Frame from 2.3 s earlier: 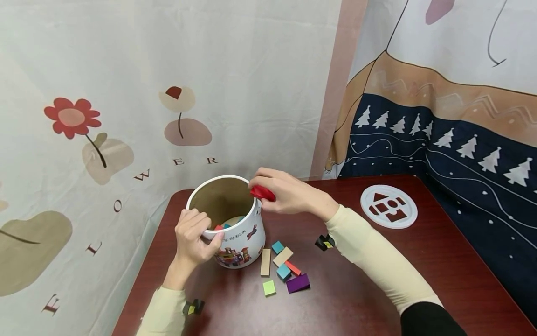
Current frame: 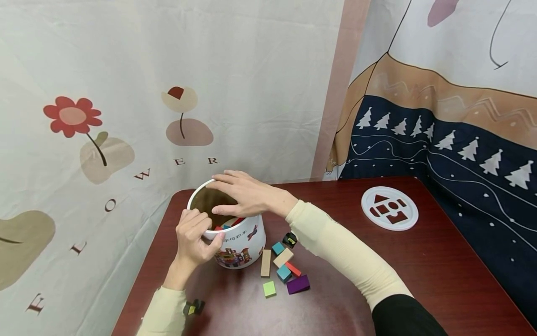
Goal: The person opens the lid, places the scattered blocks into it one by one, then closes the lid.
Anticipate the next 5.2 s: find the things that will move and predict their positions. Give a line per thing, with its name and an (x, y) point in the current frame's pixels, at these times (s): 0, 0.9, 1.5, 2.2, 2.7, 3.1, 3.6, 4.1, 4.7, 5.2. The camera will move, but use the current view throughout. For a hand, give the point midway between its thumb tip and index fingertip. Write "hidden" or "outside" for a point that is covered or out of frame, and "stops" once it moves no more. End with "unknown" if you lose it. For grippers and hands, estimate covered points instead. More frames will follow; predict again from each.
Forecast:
purple rectangular block: (298, 284) (298, 284) (298, 284) (298, 284) (297, 284) (297, 285) (298, 284) (294, 261) (279, 220) (258, 199)
right hand: (203, 198) (249, 215) (277, 250) (284, 282) (287, 282) (291, 285) (293, 285) (289, 264) (276, 224) (254, 203)

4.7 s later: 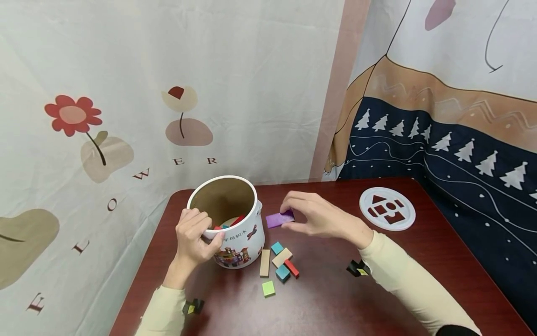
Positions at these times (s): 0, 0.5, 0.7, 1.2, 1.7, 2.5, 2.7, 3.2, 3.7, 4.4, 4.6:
purple rectangular block: (279, 219) (259, 198) (249, 192) (231, 191) (224, 194) (224, 225) hidden hidden hidden hidden hidden
right hand: (276, 224) (254, 202) (245, 196) (226, 193) (218, 196) (212, 196) (210, 196) (214, 197) (244, 202) (276, 230) (278, 243)

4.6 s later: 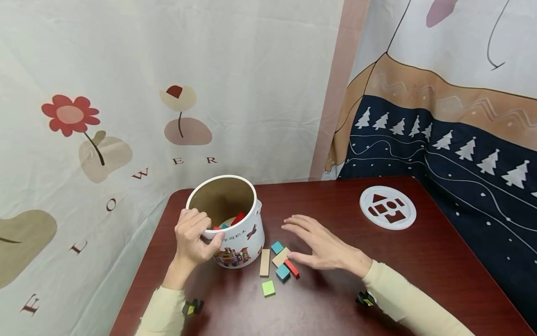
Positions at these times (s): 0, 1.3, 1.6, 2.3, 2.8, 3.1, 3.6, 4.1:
thin orange-red block: (292, 268) (294, 268) (295, 267) (298, 264) (300, 246) (300, 235) (290, 212) (275, 196)
right hand: (278, 243) (282, 271) (284, 270) (287, 267) (286, 250) (286, 239) (276, 216) (261, 197)

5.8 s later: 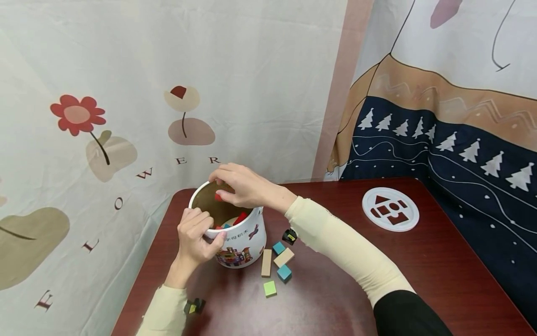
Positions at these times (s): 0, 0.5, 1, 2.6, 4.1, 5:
teal cube block: (284, 273) (284, 273) (284, 273) (284, 273) (287, 278) (290, 256)
right hand: (206, 188) (204, 193) (208, 195) (270, 249) (277, 284) (278, 260)

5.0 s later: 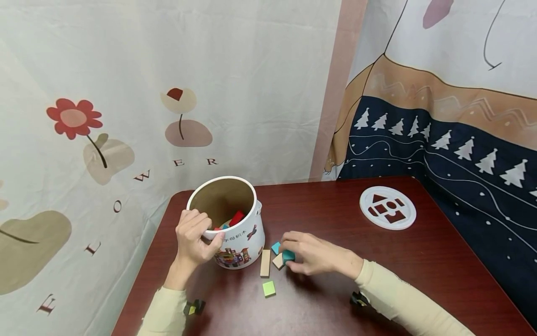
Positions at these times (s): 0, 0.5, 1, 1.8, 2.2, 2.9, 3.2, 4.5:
teal cube block: (288, 256) (281, 227) (263, 201) (229, 195) (223, 195) hidden hidden hidden
right hand: (276, 260) (270, 231) (249, 204) (216, 197) (209, 198) (205, 201) (206, 203) (269, 232)

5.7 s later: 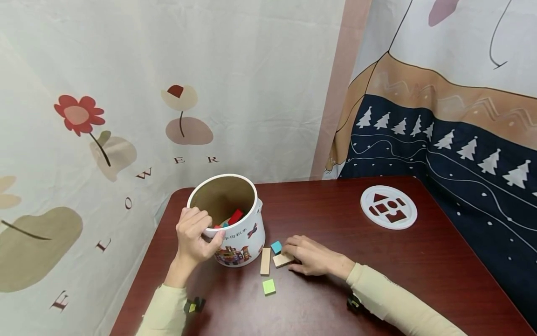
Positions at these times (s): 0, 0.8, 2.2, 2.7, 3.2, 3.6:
plain wooden rectangular block: (284, 259) (285, 261) (287, 234) (284, 216) (270, 197) (253, 187)
right hand: (278, 262) (278, 263) (282, 238) (278, 220) (265, 201) (247, 189)

